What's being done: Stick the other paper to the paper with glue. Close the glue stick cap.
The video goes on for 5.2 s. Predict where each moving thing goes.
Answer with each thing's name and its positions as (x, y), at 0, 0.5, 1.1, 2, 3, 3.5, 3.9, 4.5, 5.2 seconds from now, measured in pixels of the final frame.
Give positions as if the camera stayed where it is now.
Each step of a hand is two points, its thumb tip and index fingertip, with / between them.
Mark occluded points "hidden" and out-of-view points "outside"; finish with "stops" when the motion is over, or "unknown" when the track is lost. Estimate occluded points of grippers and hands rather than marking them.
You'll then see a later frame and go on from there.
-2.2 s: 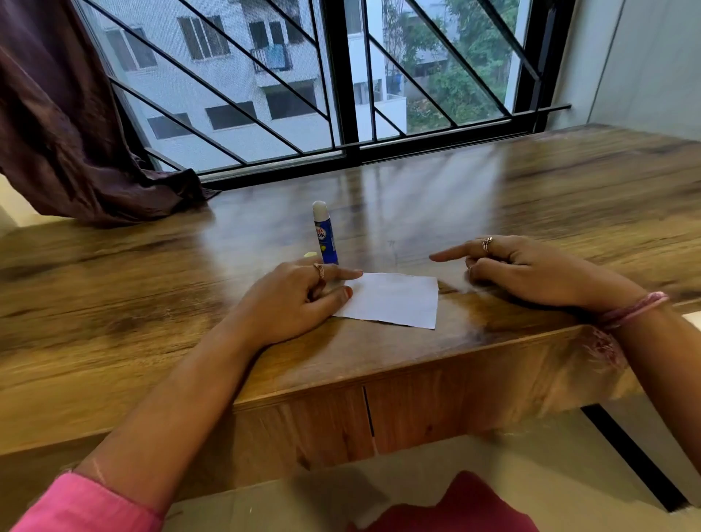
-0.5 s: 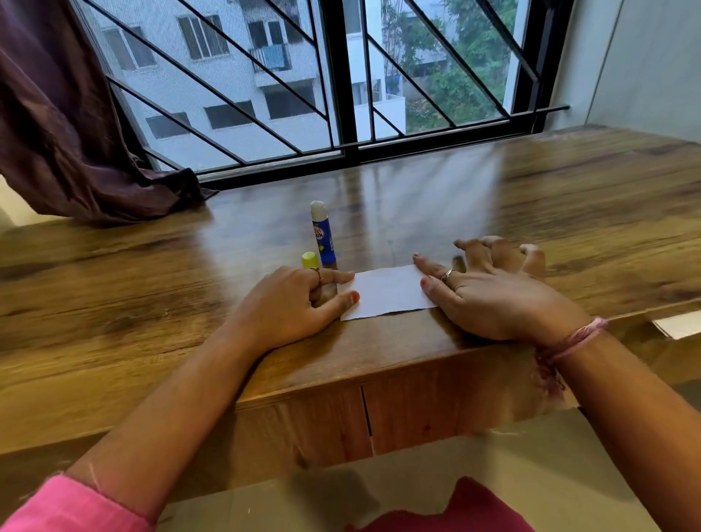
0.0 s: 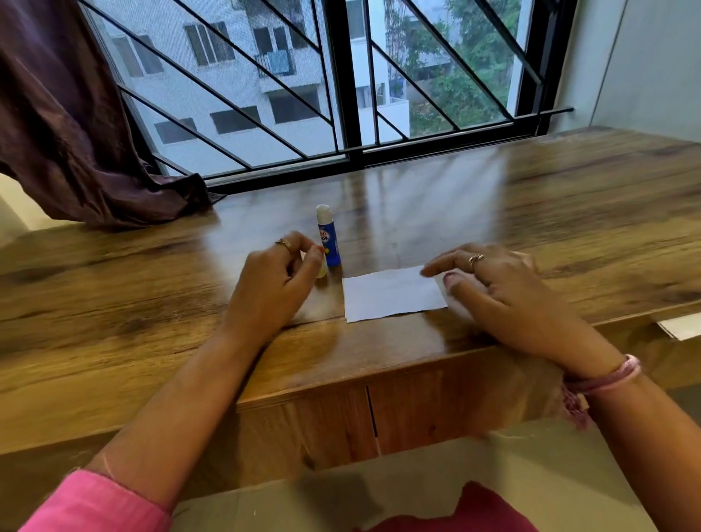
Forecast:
white paper piece: (393, 293) (418, 267) (413, 270) stops
blue glue stick: (329, 237) (329, 237) (329, 235) (332, 211) (343, 213) (336, 207) (340, 214) stops
left hand: (318, 247)/(320, 259) (300, 239)/(299, 248) (352, 240)/(323, 222) (341, 223)/(333, 214) (339, 223)/(360, 211) (337, 215)/(347, 209) (341, 218)/(350, 214) (340, 214)/(348, 213) (345, 220)/(348, 214)
right hand: (448, 270)/(416, 269) (445, 266)/(419, 274) (461, 253)/(427, 268) (420, 259)/(412, 239) (352, 249)/(340, 241) (338, 249)/(352, 211) (338, 254)/(336, 248) (334, 256)/(342, 252) (337, 252)/(337, 247)

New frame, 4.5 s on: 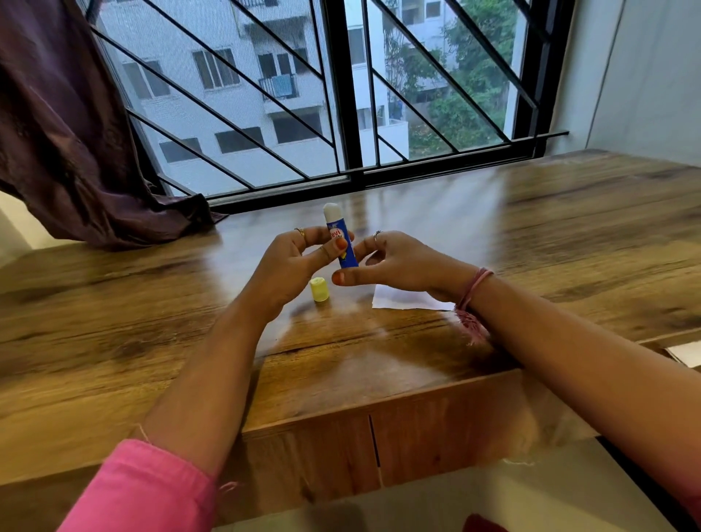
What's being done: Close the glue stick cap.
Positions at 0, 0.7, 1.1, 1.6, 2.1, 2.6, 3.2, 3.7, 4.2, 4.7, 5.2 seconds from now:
blue glue stick: (341, 237) (343, 239) (344, 239) (342, 238) (343, 237) (345, 240) (344, 241) (353, 241) (347, 250) (339, 253) (344, 243)
yellow glue stick cap: (319, 290) (319, 290) (319, 290) (319, 290) (319, 290) (319, 290) (319, 290) (319, 290) (296, 221) (312, 222) (329, 220)
left hand: (342, 238)/(350, 235) (347, 243)/(350, 237) (346, 242)/(352, 237) (349, 238)/(355, 234) (345, 239)/(348, 234) (348, 245)/(350, 239) (350, 245)/(343, 241) (329, 244)/(325, 230) (305, 224)/(295, 220) (316, 225)/(311, 223) (331, 228)/(327, 217)
right hand: (336, 279)/(344, 275) (339, 275)/(339, 269) (335, 281)/(344, 278) (331, 279)/(348, 272) (332, 280)/(357, 275) (337, 273)/(345, 267) (334, 272)/(352, 267) (346, 276)/(350, 265) (343, 282)/(349, 269) (336, 276)/(338, 261) (341, 266)/(346, 256)

